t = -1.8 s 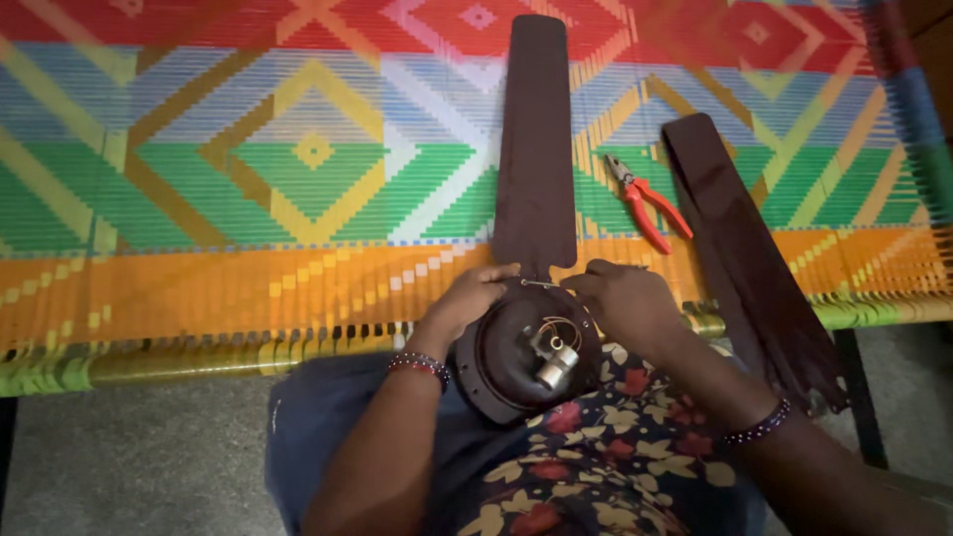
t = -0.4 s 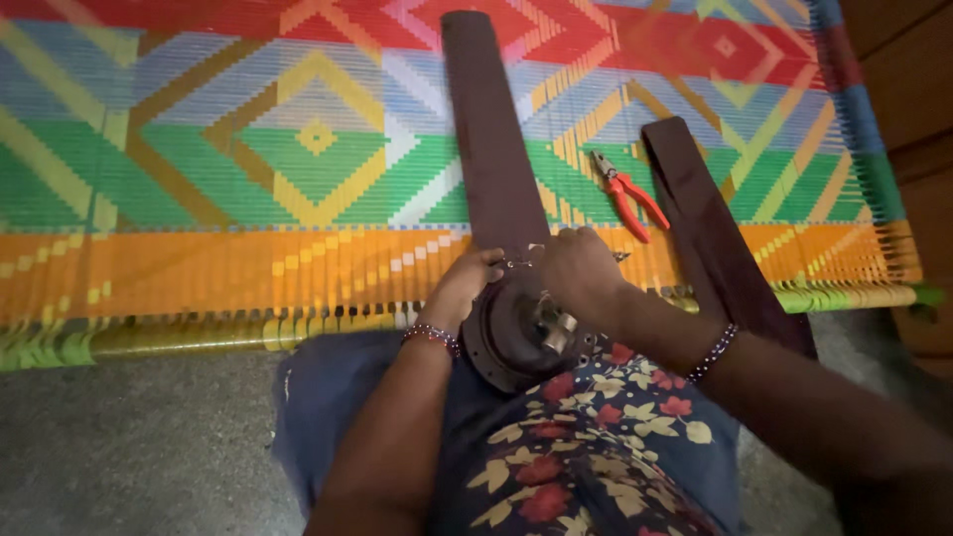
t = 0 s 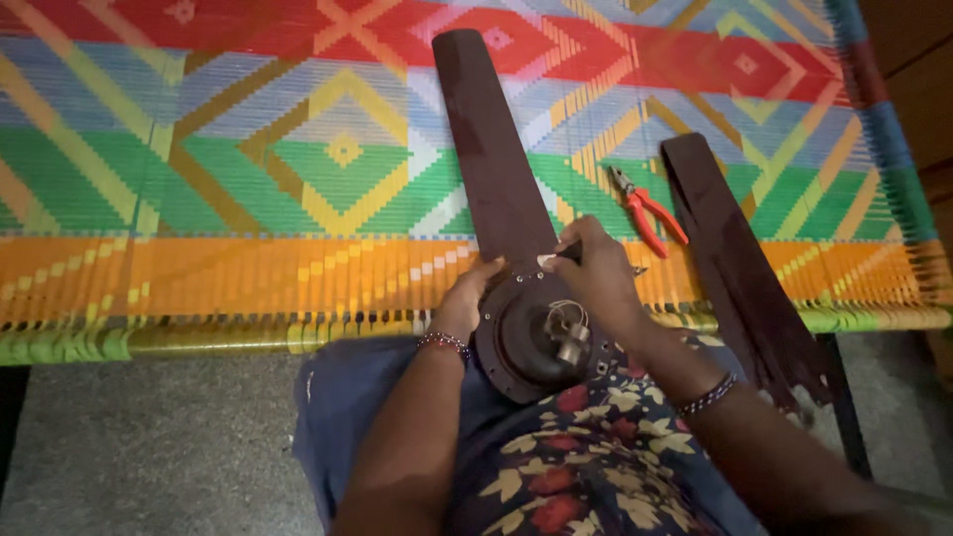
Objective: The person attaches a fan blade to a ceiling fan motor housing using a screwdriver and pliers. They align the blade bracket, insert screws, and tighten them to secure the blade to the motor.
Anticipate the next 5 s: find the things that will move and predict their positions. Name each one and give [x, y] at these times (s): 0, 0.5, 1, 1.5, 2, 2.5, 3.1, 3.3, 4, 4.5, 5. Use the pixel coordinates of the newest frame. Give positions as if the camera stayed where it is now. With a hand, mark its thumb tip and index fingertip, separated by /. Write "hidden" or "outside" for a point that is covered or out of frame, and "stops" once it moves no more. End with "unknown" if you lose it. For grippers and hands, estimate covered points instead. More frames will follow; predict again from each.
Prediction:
round dark brown fan motor housing: [539, 333] [543, 344] [545, 343] [553, 334] [555, 334] [563, 330] [572, 323] [573, 325] stops
long dark brown fan blade: [490, 149] [490, 155] [493, 131] [485, 125] [477, 140] [472, 145] [459, 139] [467, 120] [449, 111] [468, 114] [467, 113]
black-handled screwdriver: [566, 255] [574, 257] [562, 263] [557, 232] [564, 253] [551, 248] [584, 269] [587, 281] [586, 295] [580, 290] [594, 309]
left hand: [499, 257]/[508, 249] [512, 274]/[509, 250] [512, 268]/[511, 248] [515, 266]/[509, 249] [519, 266]/[510, 243] [519, 263]/[514, 250] [519, 261]/[513, 245] [530, 257]/[524, 244] [529, 259]/[543, 262] [532, 258]/[550, 264] [521, 256]/[536, 260]
right hand: [549, 263]/[569, 240] [569, 248]/[571, 249] [554, 277]/[552, 270] [545, 234]/[545, 222] [597, 203]/[593, 238] [559, 222]/[578, 256] [590, 269]/[597, 271] [591, 289]/[590, 290] [604, 315]/[589, 301] [615, 341]/[591, 284] [593, 324]/[589, 315]

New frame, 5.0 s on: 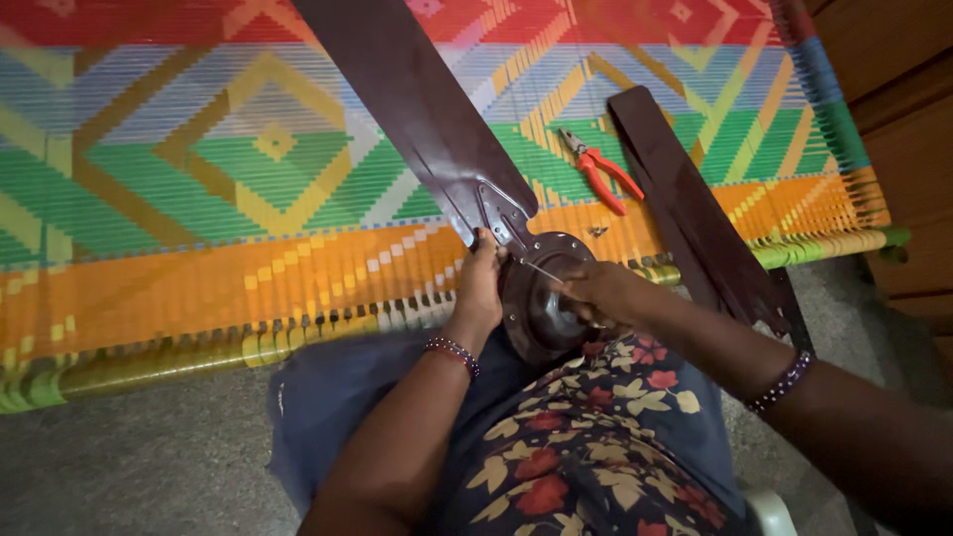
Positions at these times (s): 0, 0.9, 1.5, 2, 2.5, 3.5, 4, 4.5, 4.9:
long dark brown fan blade: [405, 86] [406, 90] [401, 84] [402, 85] [397, 84] [397, 86] [403, 94] [415, 108] [419, 112]
black-handled screwdriver: [563, 280] [559, 268] [576, 256] [574, 256] [576, 255] [576, 256] [577, 258] [567, 258] [567, 259]
right hand: [564, 295]/[558, 285] [574, 300]/[567, 271] [588, 267]/[576, 251] [600, 269]/[576, 249] [611, 270]/[578, 250] [611, 269]/[576, 249] [588, 276]/[581, 258] [566, 270]/[558, 255] [573, 268]/[561, 258]

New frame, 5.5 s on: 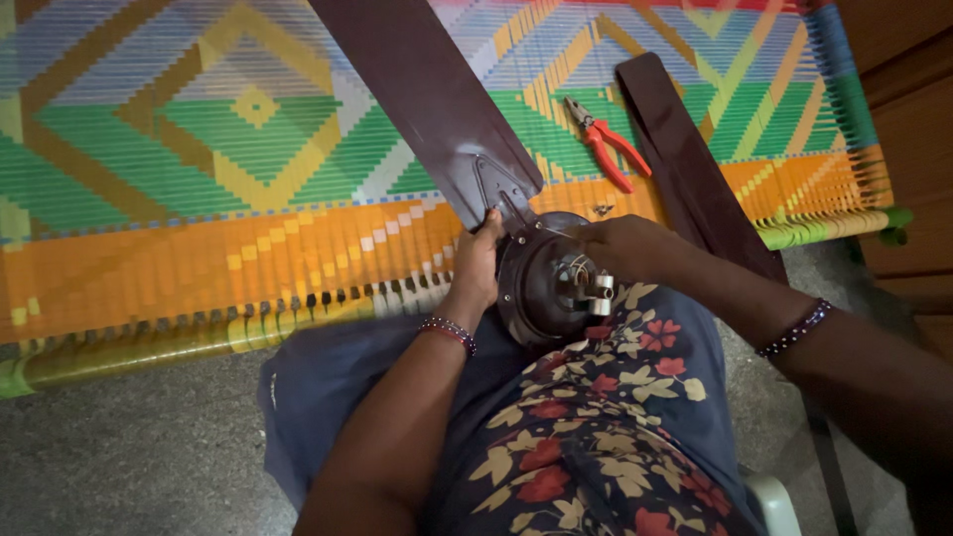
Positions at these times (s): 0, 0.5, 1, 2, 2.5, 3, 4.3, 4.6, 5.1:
right hand: [586, 248]/[566, 233] [588, 248]/[569, 233] [583, 247]/[568, 228] [581, 245]/[570, 235] [579, 245]/[567, 230] [584, 248]/[564, 230] [588, 266]/[577, 242] [569, 233]/[576, 238] [604, 260]/[580, 228]

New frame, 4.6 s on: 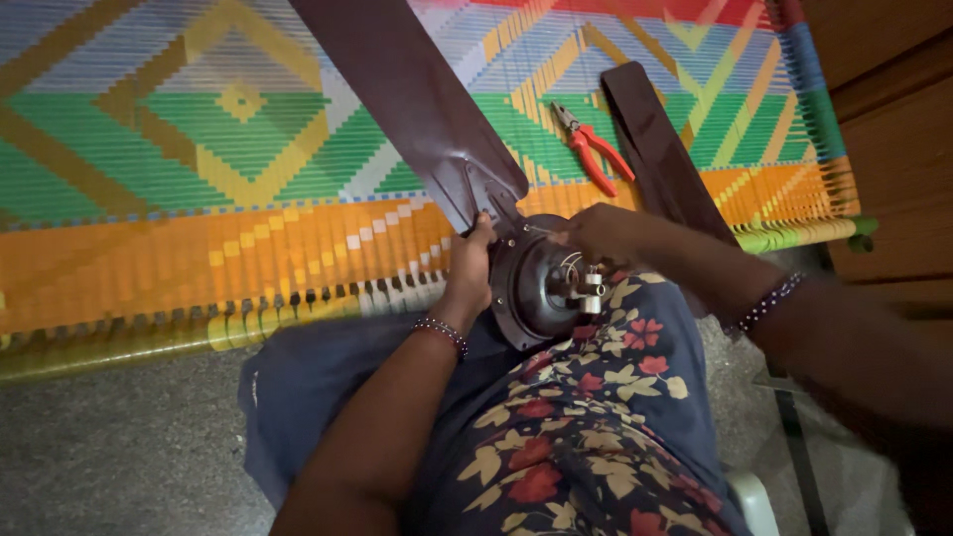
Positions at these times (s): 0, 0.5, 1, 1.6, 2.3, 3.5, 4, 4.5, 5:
round dark brown fan motor housing: [541, 283] [540, 279] [535, 281] [537, 274] [513, 215] [506, 199] [505, 202] [513, 205] [511, 213]
long dark brown fan blade: [393, 69] [408, 69] [389, 64] [365, 81] [261, 162] [247, 227] [200, 267] [210, 401] [265, 447]
black-handled screwdriver: [557, 234] [573, 240] [566, 227] [622, 217] [569, 199] [544, 173] [547, 184] [551, 184] [548, 172]
left hand: [486, 217]/[496, 219] [488, 213]/[497, 222] [478, 208]/[494, 206] [451, 206]/[468, 206] [418, 214]/[436, 211] [440, 206]/[412, 152] [413, 172]/[394, 185] [421, 206]/[403, 223] [500, 284]/[457, 230]
right hand: [559, 237]/[565, 242] [593, 263]/[570, 232] [568, 248]/[570, 218] [629, 200]/[617, 177] [540, 210]/[564, 189] [535, 193]/[540, 166] [535, 183]/[545, 164] [540, 188]/[548, 168] [535, 177]/[546, 160]

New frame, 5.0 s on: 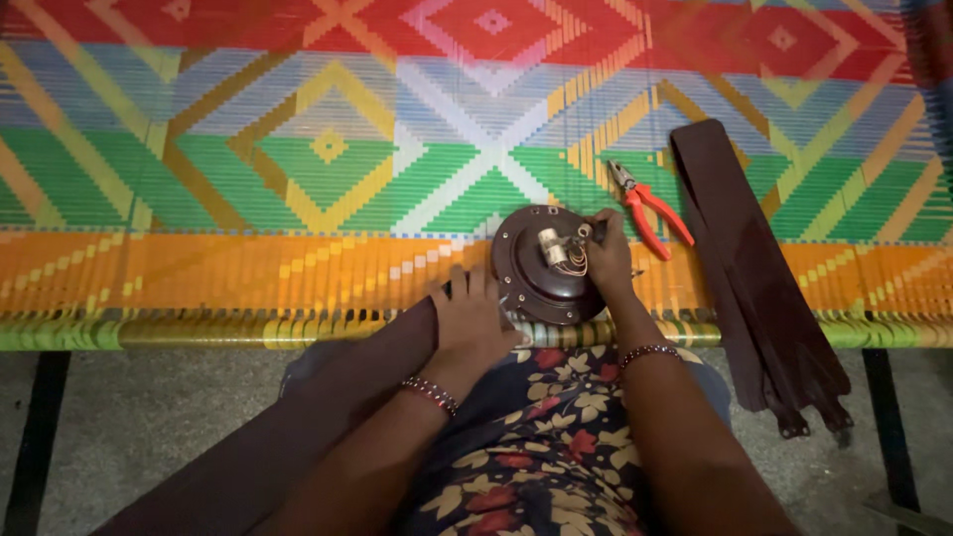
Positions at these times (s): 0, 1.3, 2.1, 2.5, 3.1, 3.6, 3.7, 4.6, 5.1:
round dark brown fan motor housing: [549, 265] [540, 316] [554, 329] stops
long dark brown fan blade: [290, 439] [223, 435] [246, 409] [245, 413] [240, 411] [249, 412] [247, 413] [261, 411] [257, 413]
black-handled screwdriver: [599, 229] [570, 247] [595, 264] [586, 265] [585, 271] [626, 305] [604, 319] [549, 310] [542, 317]
left hand: [522, 333]/[489, 275] [482, 366]/[468, 322] [501, 374]/[478, 324] [485, 369]/[482, 333] [487, 367]/[481, 336] [491, 364]/[480, 329] stops
right hand: [584, 233]/[597, 217] [551, 247]/[564, 241] [574, 264]/[589, 268] [565, 265]/[574, 264] [564, 272]/[574, 250] [606, 309]/[609, 302] [582, 327]/[588, 318] [553, 297]/[557, 286] [532, 310]/[536, 304]

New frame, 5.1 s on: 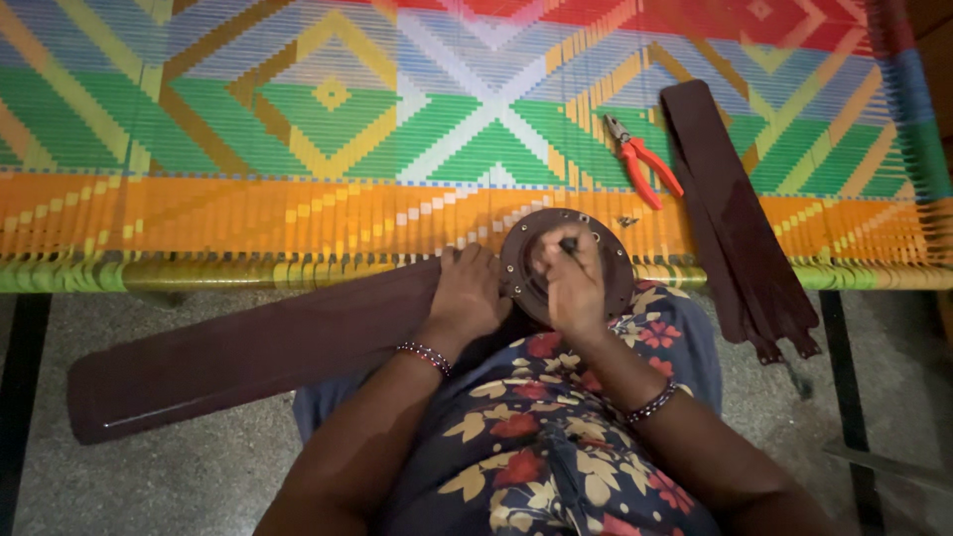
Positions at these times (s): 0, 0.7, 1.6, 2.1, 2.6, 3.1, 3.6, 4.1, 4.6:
long dark brown fan blade: [277, 348] [273, 348] [262, 346] [267, 349] [243, 348] [235, 347] [238, 343] [238, 346] [247, 335]
black-handled screwdriver: [563, 250] [535, 276] [544, 280] [535, 294] [555, 302] stops
left hand: [506, 304]/[493, 271] [504, 311]/[496, 279] [521, 321]/[494, 271] [521, 312]/[494, 276] [523, 317]/[502, 274] [524, 316]/[508, 274] [529, 316]/[509, 271] [527, 309]/[513, 273] [531, 307]/[513, 265]
right hand: [554, 243]/[557, 238] [537, 258]/[550, 285] [545, 272]/[546, 265] [535, 275]/[554, 278] [573, 309]/[569, 315] [595, 319]/[575, 294] [563, 306]/[580, 322] [560, 340]/[565, 317] [566, 318]/[554, 315]

